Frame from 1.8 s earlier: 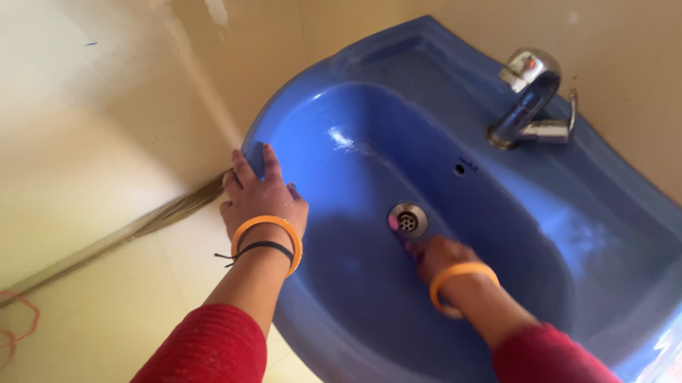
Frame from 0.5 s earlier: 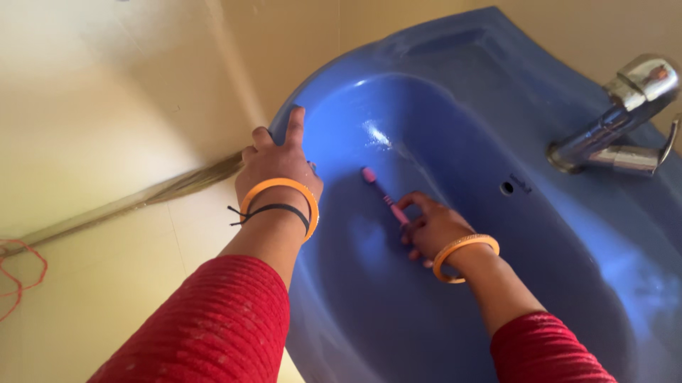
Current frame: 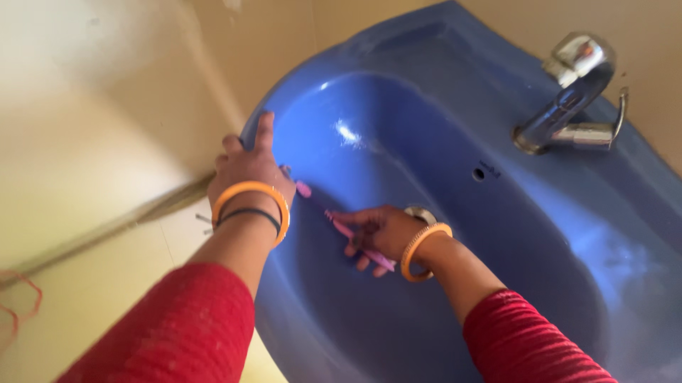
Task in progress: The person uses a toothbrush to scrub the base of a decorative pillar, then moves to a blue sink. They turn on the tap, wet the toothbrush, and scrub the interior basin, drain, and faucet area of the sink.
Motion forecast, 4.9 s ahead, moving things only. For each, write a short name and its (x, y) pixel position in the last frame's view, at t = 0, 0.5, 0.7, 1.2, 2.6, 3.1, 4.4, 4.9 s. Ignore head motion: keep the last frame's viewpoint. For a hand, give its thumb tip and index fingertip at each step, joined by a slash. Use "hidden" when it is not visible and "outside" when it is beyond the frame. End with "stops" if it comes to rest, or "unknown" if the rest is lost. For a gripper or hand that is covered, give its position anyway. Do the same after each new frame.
pink and purple toothbrush: (341, 226) (338, 223) (397, 176) (399, 158) (360, 225) (396, 132) (382, 142) (338, 231)
left hand: (284, 169)/(262, 112) (280, 166)/(256, 113) (277, 170)/(254, 115) (279, 168)/(257, 113) (285, 168)/(260, 110) (282, 169)/(259, 110) (282, 172)/(259, 114) (269, 153)/(260, 118)
right hand: (369, 233)/(344, 214) (359, 226)/(342, 211) (396, 205)/(395, 172) (402, 176)/(407, 150) (376, 244)/(362, 227) (408, 154)/(396, 133) (393, 172)/(386, 146) (365, 225)/(349, 224)

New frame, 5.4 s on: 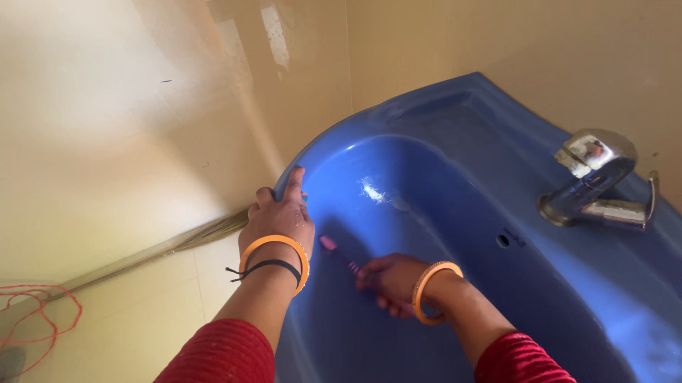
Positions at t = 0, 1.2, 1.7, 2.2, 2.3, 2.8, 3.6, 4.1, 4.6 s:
pink and purple toothbrush: (358, 271) outside outside outside outside outside outside outside outside
left hand: (300, 206)/(294, 170) outside outside outside outside outside outside outside outside
right hand: (371, 274)/(367, 285) outside outside outside outside outside outside outside outside

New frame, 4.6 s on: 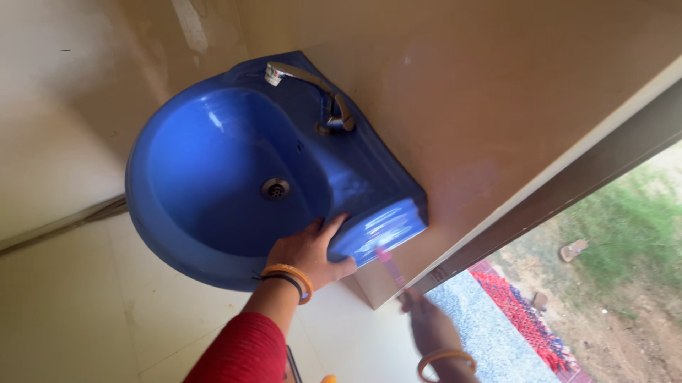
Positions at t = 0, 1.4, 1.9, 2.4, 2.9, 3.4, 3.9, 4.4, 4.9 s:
pink and purple toothbrush: (400, 283) (434, 255) (433, 255) (430, 242) (427, 238) (417, 236) (389, 187) (348, 202) (344, 198)
left hand: (347, 263)/(339, 214) (355, 254)/(337, 211) (356, 254)/(337, 212) (355, 254)/(337, 210) (355, 253)/(336, 210) (358, 247)/(342, 204) (393, 178)/(398, 177) (371, 192)/(373, 192) (378, 187)/(371, 195)
right hand: (409, 290)/(406, 308) (434, 264)/(431, 280) (427, 267)/(423, 283) (430, 255)/(430, 267) (425, 247)/(427, 264) (418, 246)/(421, 267) (384, 221)/(390, 209) (399, 207)/(404, 196) (372, 214)/(410, 198)

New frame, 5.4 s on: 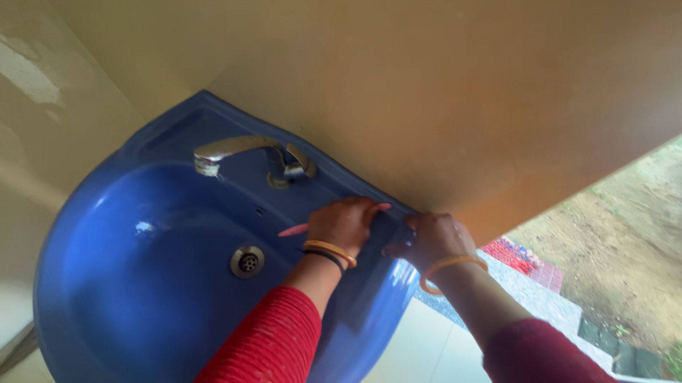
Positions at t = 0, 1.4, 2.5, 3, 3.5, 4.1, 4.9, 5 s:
pink and purple toothbrush: (332, 219) (462, 182) (417, 166) (407, 172) (387, 165) (361, 119) (344, 168) (322, 127)
left hand: (376, 203)/(376, 206) (355, 202)/(348, 190) (328, 230)/(320, 225) (331, 226)/(326, 224) (327, 225)/(326, 229) (329, 224)/(324, 228) (221, 164)/(221, 144) (218, 167)/(223, 149)
right hand: (386, 253)/(407, 228) (488, 210)/(459, 178) (435, 196)/(416, 176) (422, 192)/(409, 176) (404, 187)/(388, 168) (383, 161)/(371, 135) (352, 177)/(343, 157) (345, 156)/(336, 136)

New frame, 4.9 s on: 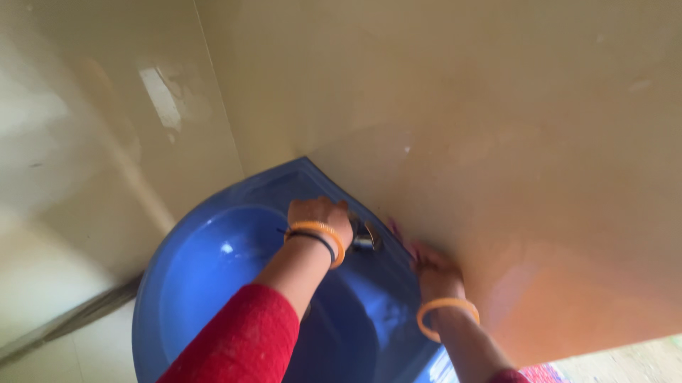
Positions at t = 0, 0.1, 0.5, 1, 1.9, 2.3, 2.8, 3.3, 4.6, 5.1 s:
pink and purple toothbrush: (410, 250) (404, 217) (398, 232) (397, 249) (394, 198) (389, 209) (385, 206) (375, 221) (422, 253) (421, 250)
left hand: (337, 225)/(336, 211) (336, 227)/(337, 214) (339, 231)/(343, 221) (343, 229)/(344, 224) (350, 229)/(349, 226) (352, 227)/(348, 231) (356, 229)/(349, 233) (361, 227)/(362, 230) (355, 237)/(352, 232) (357, 232)/(353, 231)
right hand: (415, 259)/(412, 242) (415, 242)/(412, 226) (407, 247)/(398, 234) (402, 255)/(398, 239) (407, 220)/(396, 206) (395, 218)/(387, 205) (390, 220)/(381, 214) (380, 235)/(382, 234) (433, 267)/(417, 253) (436, 268)/(420, 250)

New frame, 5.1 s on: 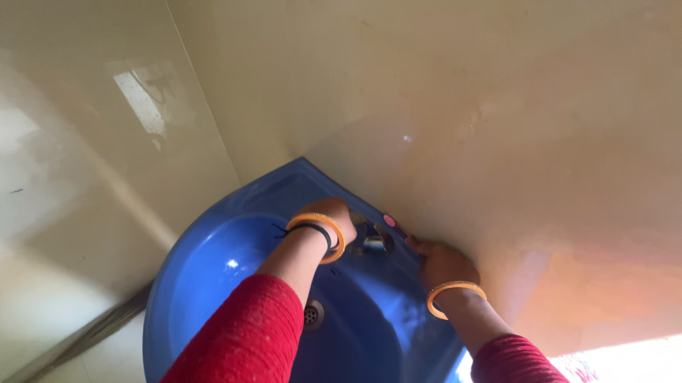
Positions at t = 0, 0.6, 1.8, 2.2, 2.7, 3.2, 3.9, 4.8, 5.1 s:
pink and purple toothbrush: (411, 240) (458, 267) (465, 288) (458, 269) (491, 293) (455, 264) (395, 291) (373, 281) (362, 269)
left hand: (343, 231)/(340, 230) (339, 221)/(340, 211) (353, 213)/(354, 193) (410, 305)/(392, 274) (409, 291)/(393, 267) (404, 292)/(401, 273) (398, 271)/(405, 255) (404, 272)/(409, 273) (395, 267)/(404, 269)
right hand: (428, 257)/(411, 241) (468, 279)/(461, 271) (484, 305)/(463, 285) (469, 278)/(461, 267) (512, 312)/(486, 290) (471, 283)/(455, 265) (457, 284)/(454, 260) (451, 275)/(444, 268) (447, 274)/(441, 267)

